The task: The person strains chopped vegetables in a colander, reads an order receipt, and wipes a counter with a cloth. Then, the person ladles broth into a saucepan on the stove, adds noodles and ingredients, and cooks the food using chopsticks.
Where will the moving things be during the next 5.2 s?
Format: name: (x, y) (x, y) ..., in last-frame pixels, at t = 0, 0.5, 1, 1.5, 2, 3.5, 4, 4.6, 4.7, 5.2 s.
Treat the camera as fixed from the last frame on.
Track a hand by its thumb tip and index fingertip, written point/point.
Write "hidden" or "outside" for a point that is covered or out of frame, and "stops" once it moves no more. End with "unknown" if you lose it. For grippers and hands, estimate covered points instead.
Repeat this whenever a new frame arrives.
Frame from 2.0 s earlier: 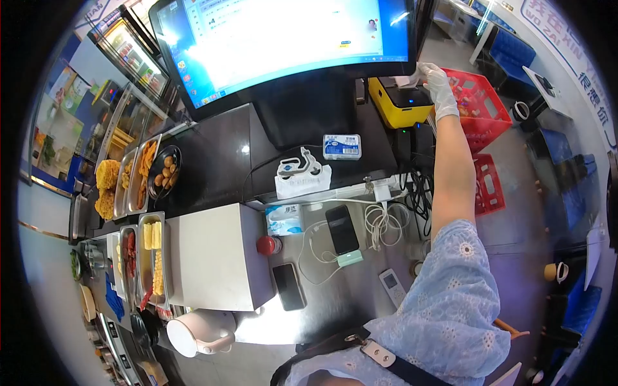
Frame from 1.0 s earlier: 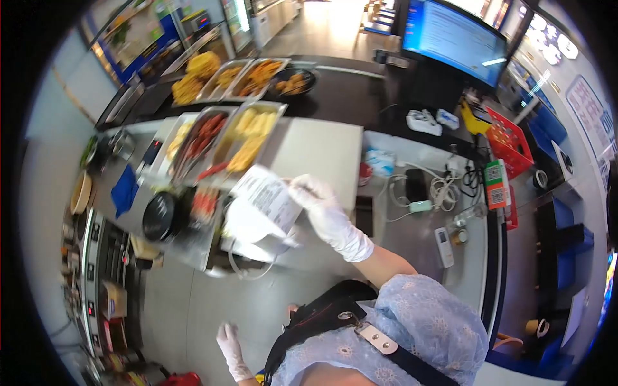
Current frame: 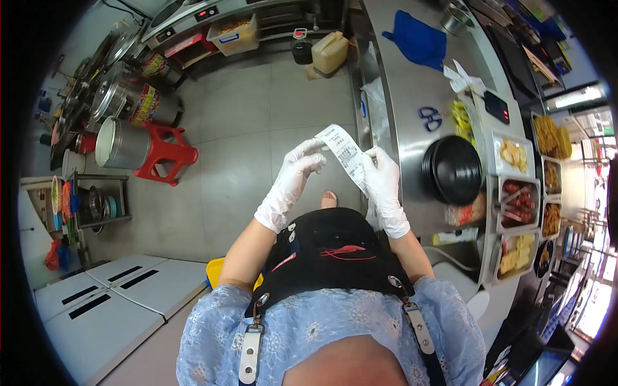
white paper order receipt: (348, 155) (332, 54) (357, 11) outside outside stops
blue cloth: (418, 41) (418, 41) (418, 41) (418, 41) (418, 41) (416, 32) (409, 41) (410, 37) (409, 31) (418, 32)
left hand: (319, 158)/(326, 142) (312, 36)/(315, 36) outside outside outside (394, 13)/(397, 17) (423, 39)/(426, 42) (422, 34)/(424, 36) (422, 32)/(424, 34) (423, 29)/(423, 29)
right hand: (365, 156)/(364, 158) (348, 52)/(347, 56) (363, 13)/(361, 14) outside outside (409, 17)/(409, 17) (421, 14)/(424, 16) (420, 16)/(417, 23) (414, 6)/(414, 14) (434, 13)/(433, 19)

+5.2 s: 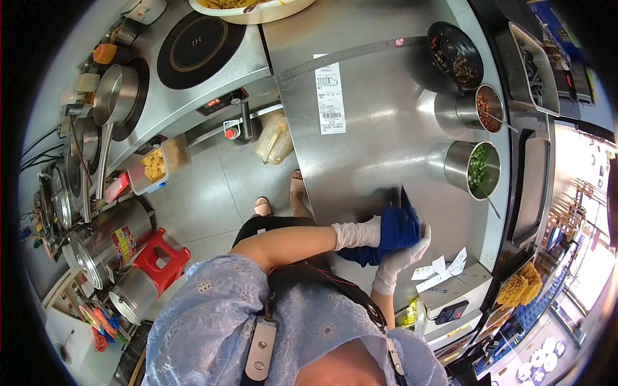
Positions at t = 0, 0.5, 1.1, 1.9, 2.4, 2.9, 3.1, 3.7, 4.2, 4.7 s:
blue cloth: (394, 230) (409, 238) (381, 243) (379, 223) (394, 217) (382, 211) (383, 208) (352, 221) stops
left hand: (404, 222)/(406, 212) (417, 225)/(417, 213) (379, 226)/(381, 210) (349, 222)/(361, 204) (376, 202)/(385, 194) (347, 222)/(362, 190) (309, 221)/(315, 192) (146, 267)/(143, 260) (95, 236)/(96, 231) (72, 247)/(73, 246)
right hand: (427, 239)/(426, 224) (409, 235)/(410, 219) (388, 256)/(395, 244) (429, 200)/(432, 201) (361, 247)/(370, 239) (410, 196)/(428, 185) (412, 195)/(429, 186) (147, 228)/(143, 222) (70, 171)/(70, 160) (52, 166)/(50, 156)

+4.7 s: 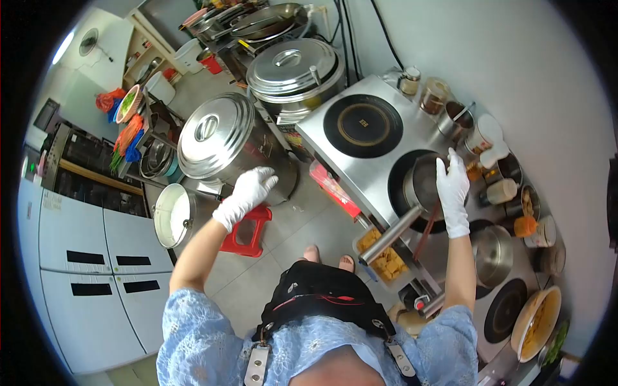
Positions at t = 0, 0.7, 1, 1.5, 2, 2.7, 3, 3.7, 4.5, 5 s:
round steel stockpot lid: (291, 66) (295, 71) (287, 74) (271, 72) (276, 55) (268, 57) stops
long-handled steel saucepan: (489, 256) (489, 256) (489, 256) (489, 256) (489, 258) (434, 116) (256, 63) (175, 80) (192, 67) (190, 68)
long steel ladle: (315, 74) (315, 74) (315, 74) (315, 74) (315, 74) (315, 74) (315, 74) (290, 79) (296, 71) (303, 79)
left hand: (275, 179)/(272, 172) (284, 56)/(284, 57) (278, 54)/(276, 54) (266, 53)/(266, 49) (313, 40)/(317, 36) (407, 193)/(411, 190) (260, 103)/(264, 105) (195, 102)/(198, 105) (205, 90)/(209, 93) (204, 93)/(208, 96)
right hand: (443, 159)/(456, 149) (423, 146)/(428, 144) (405, 138)/(411, 138) (421, 157)/(429, 158) (448, 285)/(450, 296) (378, 200)/(391, 191) (326, 84)/(327, 100) (291, 85)/(291, 84) (306, 82)/(306, 87) (307, 80)/(308, 82)

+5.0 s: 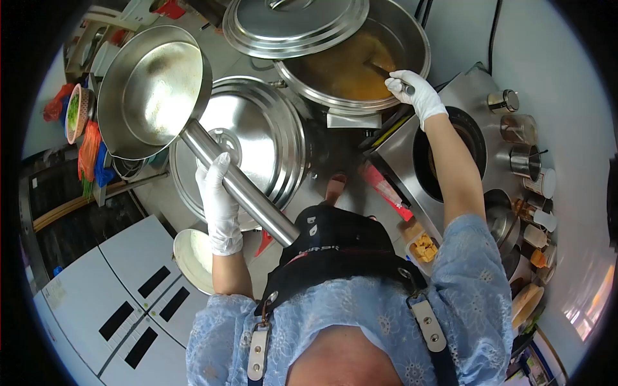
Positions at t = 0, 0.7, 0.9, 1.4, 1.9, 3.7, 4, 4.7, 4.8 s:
long-handled steel saucepan: (154, 93) (240, 64) (273, 74) (323, 77) (342, 71) (352, 53) (475, 128) (514, 291) (511, 288)
long steel ladle: (386, 75) (423, 110) (445, 134) (494, 203) (475, 232) (417, 83) hidden hidden hidden
left hand: (221, 155)/(227, 149) (285, 164)/(289, 164) (308, 168)/(310, 170) (354, 159)/(350, 162) (377, 151)/(372, 150) (314, 164)/(311, 161) (408, 253)/(395, 237) (489, 336)/(485, 332) (489, 329)/(485, 326)
right hand: (388, 76)/(392, 80) (461, 158)/(458, 159) (481, 198)/(470, 186) (511, 303)/(503, 270) (477, 329)/(482, 282) (396, 111)/(394, 106) (461, 172)/(455, 172) (445, 328)/(442, 325) (436, 327)/(433, 324)

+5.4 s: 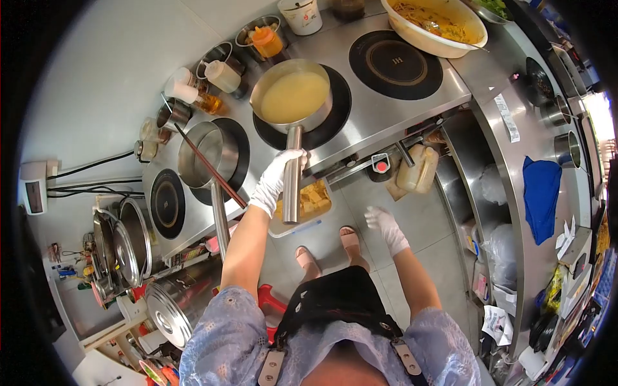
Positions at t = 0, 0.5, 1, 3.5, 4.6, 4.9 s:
yellow trash bin lid: hidden hidden hidden outside outside (401, 385)
left hand: (299, 150)/(306, 154) (293, 239)/(301, 242) (298, 266)/(305, 270) (402, 277)/(395, 275) (382, 346)/(377, 336) (405, 345)/(403, 342)
right hand: (370, 207)/(367, 209) (336, 169)/(336, 172) (328, 171)/(329, 172) (426, 379)/(426, 377) outside (467, 385)/(467, 382)

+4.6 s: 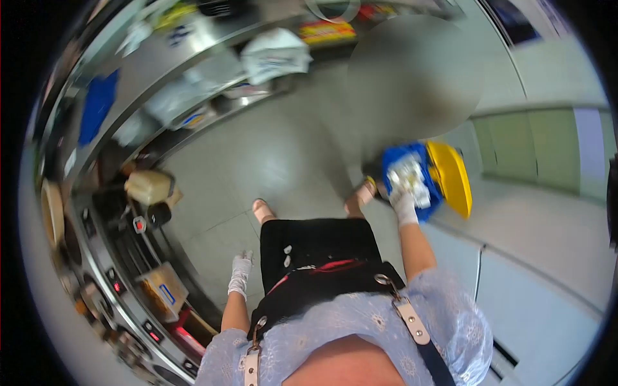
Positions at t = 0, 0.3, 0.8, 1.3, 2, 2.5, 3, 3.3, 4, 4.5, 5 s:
yellow trash bin lid: (451, 178) (433, 168) stops
left hand: (251, 251)/(246, 251) (155, 275)/(157, 274) unknown
right hand: (405, 188)/(399, 185) (275, 122)/(272, 123) unknown

